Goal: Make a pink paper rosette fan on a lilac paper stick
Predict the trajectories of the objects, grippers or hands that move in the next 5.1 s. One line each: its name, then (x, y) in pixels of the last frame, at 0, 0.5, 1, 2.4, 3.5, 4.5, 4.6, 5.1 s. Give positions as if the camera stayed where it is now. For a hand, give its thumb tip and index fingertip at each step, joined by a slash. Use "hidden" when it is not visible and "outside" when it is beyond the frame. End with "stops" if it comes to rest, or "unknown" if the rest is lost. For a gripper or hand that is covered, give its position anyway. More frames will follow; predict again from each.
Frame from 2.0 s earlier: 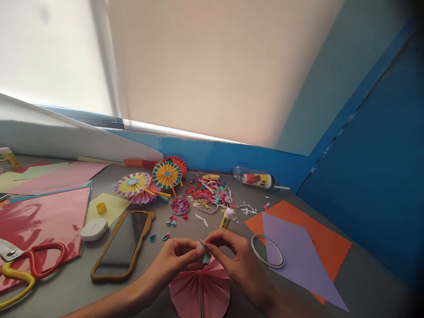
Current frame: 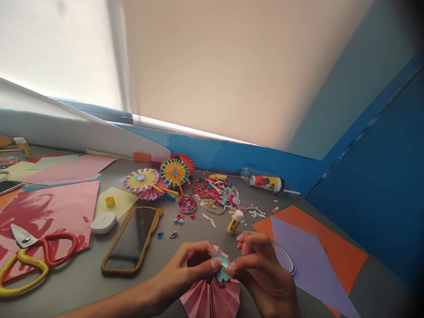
small light blue paper flower: (221, 268) (209, 240) (210, 242) (208, 244) (206, 240) (206, 242) (207, 243) (214, 247)
left hand: (224, 261)/(223, 267) (208, 235)/(215, 246) (210, 237)/(219, 249) (216, 248)/(219, 256) (213, 246)/(212, 256) (213, 242)/(215, 255) (213, 245)/(214, 259) (215, 250)/(216, 263)
right hand: (234, 263)/(229, 271) (241, 233)/(225, 242) (226, 224)/(211, 236) (217, 237)/(218, 246) (225, 245)/(210, 241) (229, 251)/(211, 244) (229, 254)/(212, 245) (266, 250)/(240, 233)

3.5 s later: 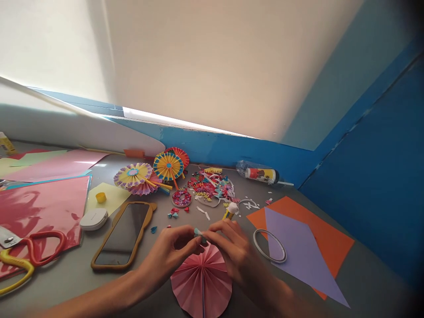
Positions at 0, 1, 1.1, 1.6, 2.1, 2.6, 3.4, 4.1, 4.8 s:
small light blue paper flower: (198, 233) (199, 235) (199, 236) (206, 240) (208, 241) (209, 248) (202, 236) (207, 240) (198, 257)
left hand: (205, 239)/(205, 249) (205, 235)/(207, 248) (205, 238)/(206, 251) (207, 243)/(208, 255) (208, 245)/(208, 250) (208, 244)/(211, 247) (203, 239)/(203, 247) (204, 240)/(203, 248) (192, 241)/(192, 245)
right hand: (217, 238)/(202, 235) (221, 243)/(203, 237) (221, 246)/(204, 238) (259, 240)/(234, 225) (215, 237)/(212, 219) (226, 251)/(206, 238) (212, 245)/(201, 235) (229, 238)/(216, 229) (275, 250)/(264, 234)

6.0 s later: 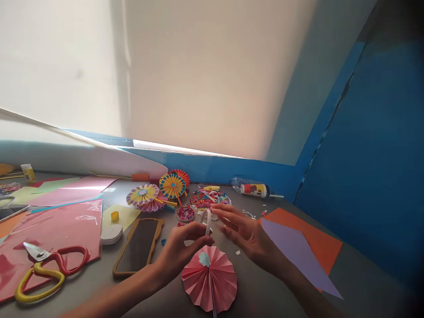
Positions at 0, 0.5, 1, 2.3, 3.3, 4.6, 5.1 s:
small light blue paper flower: (205, 259) (205, 259) (205, 259) (205, 259) (208, 243) (203, 229) (211, 242)
thin white tape roll: (207, 223) (203, 222) (193, 217) (230, 231) (269, 252) stops
left hand: (213, 239)/(214, 239) (210, 240)/(209, 237) (198, 231)/(203, 235) (210, 245)/(210, 228) (209, 236)/(205, 241) (203, 225)/(206, 231) (211, 235)/(216, 236)
right hand: (221, 230)/(212, 211) (209, 232)/(215, 229) (221, 227)/(226, 211) (247, 229)/(257, 203) (216, 238)/(221, 207) (228, 223)/(225, 220) (216, 235)/(212, 237)

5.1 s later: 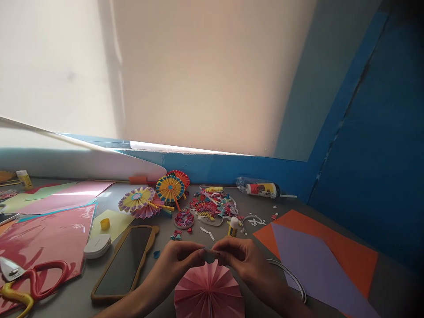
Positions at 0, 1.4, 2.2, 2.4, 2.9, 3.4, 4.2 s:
small light blue paper flower: (210, 256) (207, 257) (206, 254) (208, 260) (201, 247) (195, 236) (199, 241)
left hand: (208, 251)/(215, 250) (209, 252)/(211, 261) (208, 252)/(208, 256) (209, 256)/(204, 273) (197, 232)/(195, 243) (196, 228)/(198, 234) (198, 233)/(204, 240)
right hand: (214, 251)/(209, 252) (211, 254)/(208, 253) (214, 254)/(215, 242) (216, 258)/(210, 245) (223, 257)/(215, 253) (226, 246)/(218, 227) (233, 232)/(203, 222)

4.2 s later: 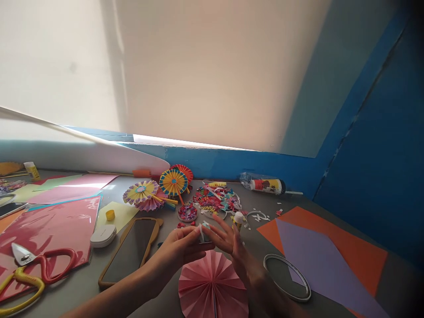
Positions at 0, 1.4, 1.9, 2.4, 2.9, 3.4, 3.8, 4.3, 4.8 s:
small light blue paper flower: (203, 234) (203, 235) (217, 249) (207, 234) (207, 236) (209, 239) (208, 239) (212, 244) (210, 239)
left hand: (203, 227)/(208, 233) (209, 237)/(212, 243) (219, 255)/(221, 265) (210, 239)/(214, 243) (211, 240)/(216, 245) (215, 247)/(214, 257) (210, 245)/(206, 258) (212, 251)/(210, 260) (210, 237)/(214, 252)
right hand: (240, 226)/(208, 216) (234, 227)/(229, 208) (220, 237)/(223, 247) (220, 248)/(209, 235) (221, 241)/(206, 239) (219, 245)/(207, 244) (218, 248)/(205, 243) (220, 249)/(208, 247) (248, 229)/(233, 221)

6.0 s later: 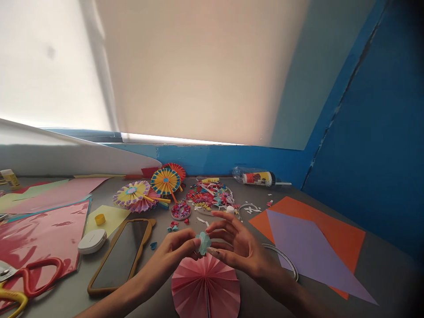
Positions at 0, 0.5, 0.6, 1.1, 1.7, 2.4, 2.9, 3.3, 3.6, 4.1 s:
small light blue paper flower: (203, 243) (203, 248) (201, 250) (208, 254) (211, 240) (205, 242) (208, 251) (207, 255) hidden hidden
left hand: (204, 239)/(205, 253) (202, 240)/(202, 255) (201, 240)/(202, 255) (207, 245)/(203, 263) (205, 240)/(210, 252) (205, 244)/(208, 250) (205, 252)/(206, 256) (206, 253)/(207, 259) stops
right hand: (218, 249)/(214, 214) (217, 251)/(212, 219) (218, 253)/(212, 224) (214, 239)/(214, 256) (218, 234)/(218, 250) (219, 247)/(203, 241) (218, 249)/(202, 249) (217, 254)/(204, 250) (217, 257)/(203, 248) (217, 259)/(203, 249)

